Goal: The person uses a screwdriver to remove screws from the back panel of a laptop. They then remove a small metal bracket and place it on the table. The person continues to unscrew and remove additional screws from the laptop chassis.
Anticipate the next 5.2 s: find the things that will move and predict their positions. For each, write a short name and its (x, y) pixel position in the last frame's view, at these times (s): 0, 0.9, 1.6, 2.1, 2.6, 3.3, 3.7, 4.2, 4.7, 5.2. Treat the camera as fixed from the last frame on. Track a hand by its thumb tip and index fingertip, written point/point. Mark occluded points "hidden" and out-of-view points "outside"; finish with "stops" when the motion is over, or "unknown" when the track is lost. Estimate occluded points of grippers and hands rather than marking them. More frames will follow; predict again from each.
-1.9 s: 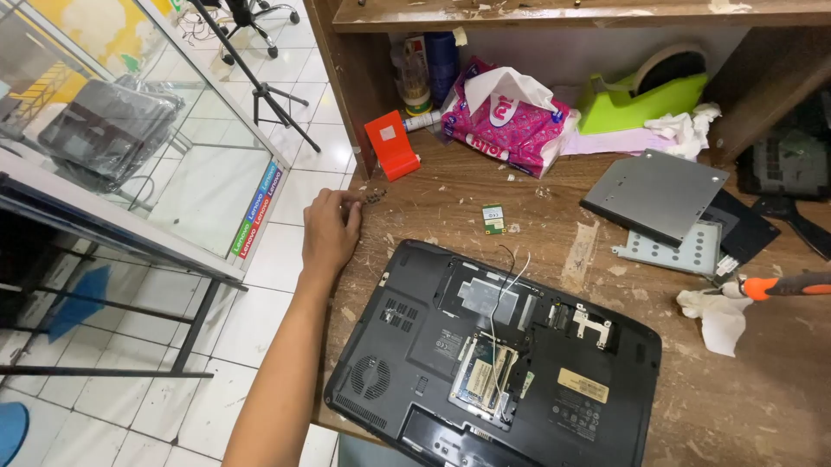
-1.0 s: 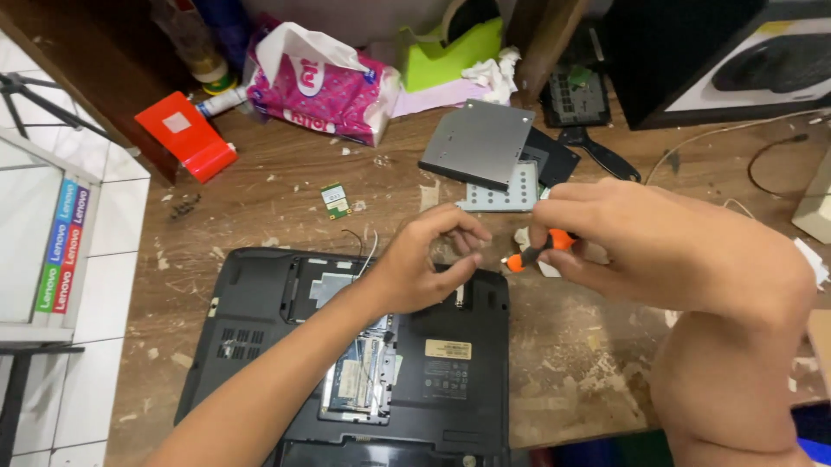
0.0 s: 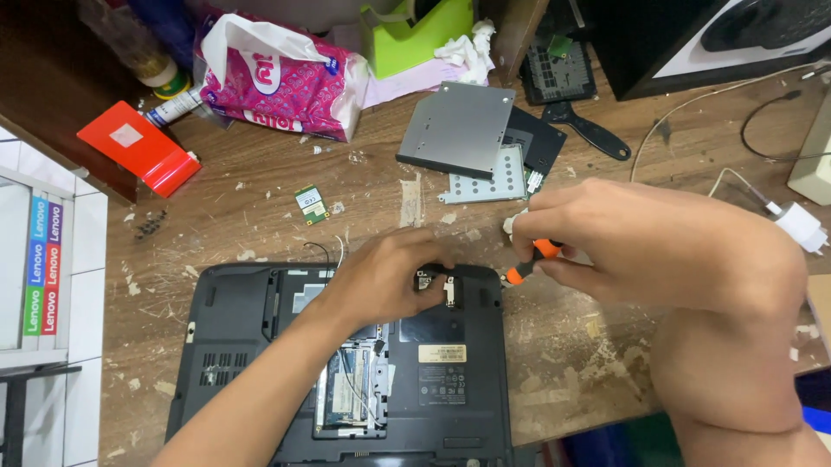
orange and black screwdriver: (534, 258) (458, 245) (444, 246) (444, 237) (446, 240) (448, 243) (441, 249) stops
left hand: (439, 282)/(446, 268) (376, 256)/(387, 249) (445, 269)/(439, 260) (448, 260)/(453, 257) (449, 263)/(434, 260) (451, 266)/(440, 257) (453, 269)/(432, 256) (443, 262)/(436, 260) (447, 258)/(422, 249) (445, 257)/(417, 253)
right hand: (546, 265)/(564, 268) (464, 247)/(499, 247) (443, 253)/(457, 252) (425, 250)/(465, 242) (434, 252)/(462, 244) (433, 256)/(461, 255) (427, 259)/(454, 259) (429, 256)/(447, 252) (416, 254)/(436, 240) (435, 255)/(440, 243)

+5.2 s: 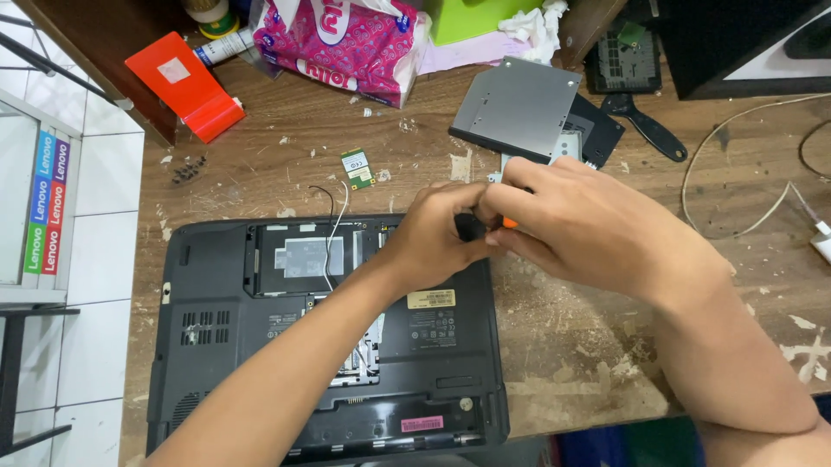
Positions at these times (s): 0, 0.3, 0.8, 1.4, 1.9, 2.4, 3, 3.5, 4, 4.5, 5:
left hand: (508, 237)/(481, 230) (511, 243)/(494, 228) (515, 245)/(502, 244) (516, 248)/(497, 235) (506, 243)/(491, 224) (499, 249)/(476, 232) (516, 251)/(501, 238) (516, 254)/(486, 236) (509, 253)/(479, 238) (514, 247)/(491, 235) (518, 249)/(486, 235)
right hand: (500, 234)/(507, 222) (494, 233)/(517, 222) (531, 225)/(513, 240) (519, 241)/(510, 234) (490, 220)/(508, 218) (483, 229)/(511, 223) (532, 233)/(522, 244) (497, 224)/(526, 229) (495, 248)/(525, 241) (502, 229)/(539, 237) (507, 232)/(526, 231)

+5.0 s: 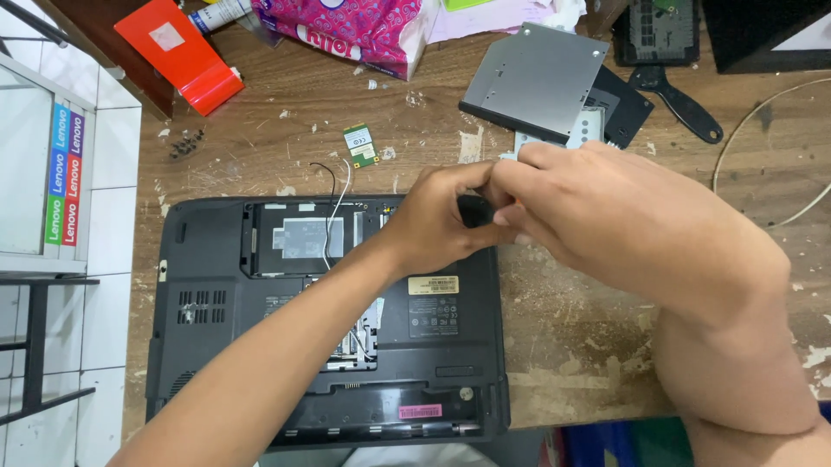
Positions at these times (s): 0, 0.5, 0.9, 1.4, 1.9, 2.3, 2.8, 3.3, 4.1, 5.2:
left hand: (526, 233)/(492, 218) (530, 240)/(499, 221) (529, 238)/(497, 220) (526, 233)/(499, 218) (508, 228)/(473, 212) (518, 231)/(494, 220) (512, 228)/(488, 213) (514, 231)/(496, 212) (523, 237)/(515, 226) (525, 239)/(515, 208)
right hand: (516, 215)/(536, 215) (509, 219)/(539, 213) (505, 218)/(537, 216) (511, 217)/(537, 214) (502, 231)/(511, 210) (514, 206)/(531, 192) (510, 228)/(530, 207) (505, 235)/(524, 209) (555, 210)/(496, 204) (555, 206)/(520, 201)

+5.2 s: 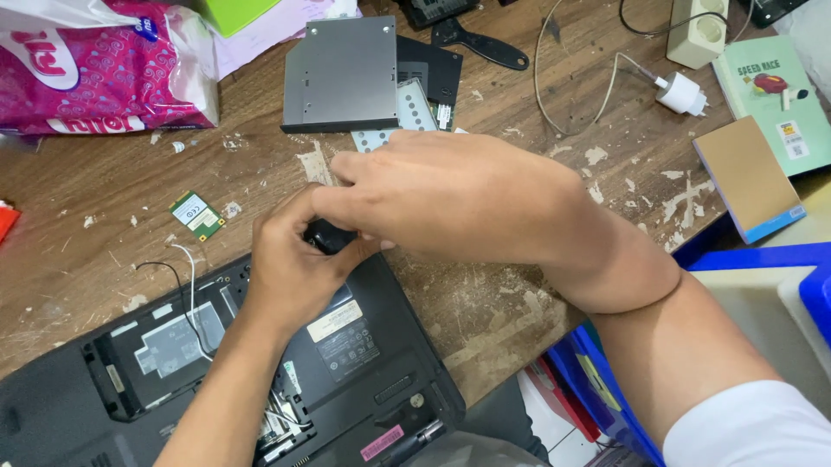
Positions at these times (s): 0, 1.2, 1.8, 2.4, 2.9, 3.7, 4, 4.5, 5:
orange and black screwdriver: hidden hidden hidden (364, 212) (360, 218) (355, 229) (356, 233) (357, 233) (350, 237)
left hand: (388, 238)/(363, 214) (381, 232)/(364, 218) (381, 237)/(359, 221) (385, 236)/(352, 233) (382, 240)/(356, 228) (270, 212)/(336, 210) (265, 210)/(334, 209) (269, 209)/(337, 209) (261, 210)/(339, 207)
right hand: (391, 198)/(355, 210) (396, 209)/(354, 220) (397, 211)/(351, 219) (368, 227)/(393, 214) (363, 232)/(376, 225) (370, 208)/(371, 222) (353, 237)/(353, 208) (363, 221)/(358, 212) (388, 204)/(368, 227)

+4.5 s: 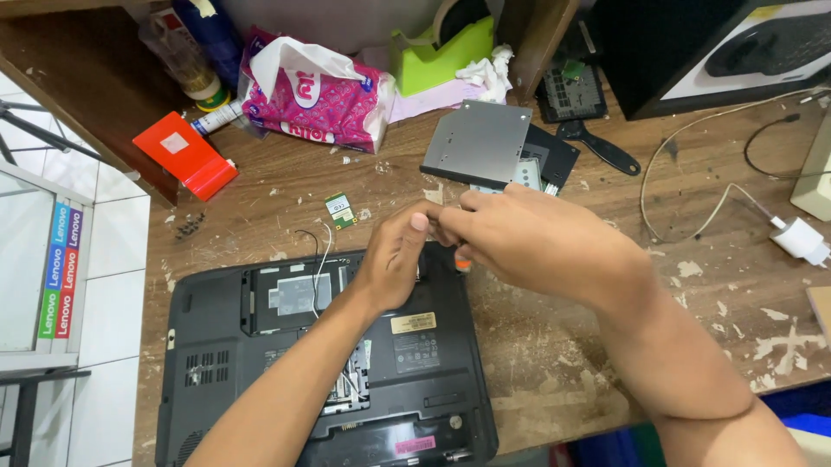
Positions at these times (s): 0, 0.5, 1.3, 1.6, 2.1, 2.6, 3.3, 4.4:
orange and black screwdriver: (462, 258) (457, 258) (460, 258) (477, 240) (528, 186) (515, 191) (511, 194) (479, 225)
left hand: (420, 216)/(455, 235) (416, 216)/(457, 234) (427, 210)/(454, 239) (435, 214)/(461, 231) (456, 236)/(462, 230) (458, 238)/(462, 236) (452, 235)/(457, 236) (427, 233)/(429, 235)
right hand: (470, 251)/(469, 243) (494, 244)/(474, 255) (468, 242)/(472, 249) (484, 245)/(493, 243) (527, 195)/(531, 179) (510, 204)/(520, 187) (509, 206)/(516, 190) (488, 223)/(498, 230)

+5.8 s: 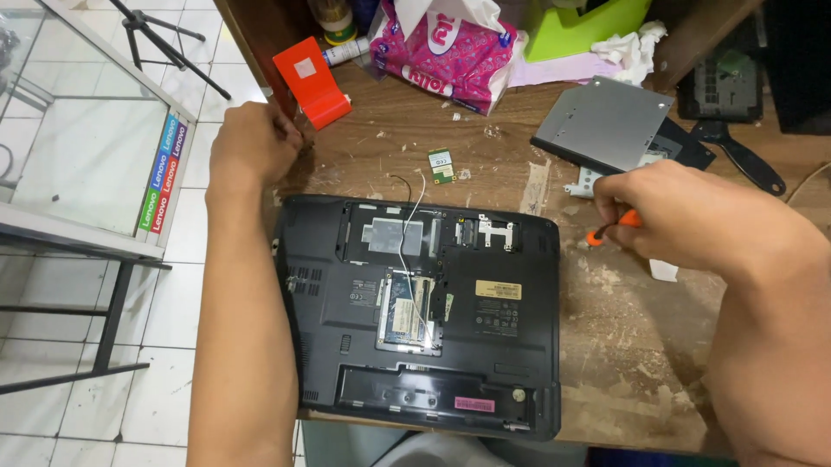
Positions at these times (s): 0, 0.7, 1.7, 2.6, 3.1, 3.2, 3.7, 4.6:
orange and black screwdriver: (615, 226) (608, 228) (609, 230) (608, 229) (605, 229) (605, 229) (609, 229) (624, 292)
left hand: (284, 136)/(291, 145) (297, 141)/(286, 153) (297, 152)/(287, 140) (300, 147)/(290, 130) (297, 152)/(292, 132) (297, 150)/(293, 131) (300, 134)/(293, 129) (514, 233)/(507, 216)
right hand: (632, 226)/(629, 240) (601, 239)/(625, 237) (604, 243)/(621, 235) (608, 234)/(614, 235) (602, 237)/(615, 232) (602, 237)/(614, 232) (610, 232)/(616, 236) (628, 305)/(631, 310)

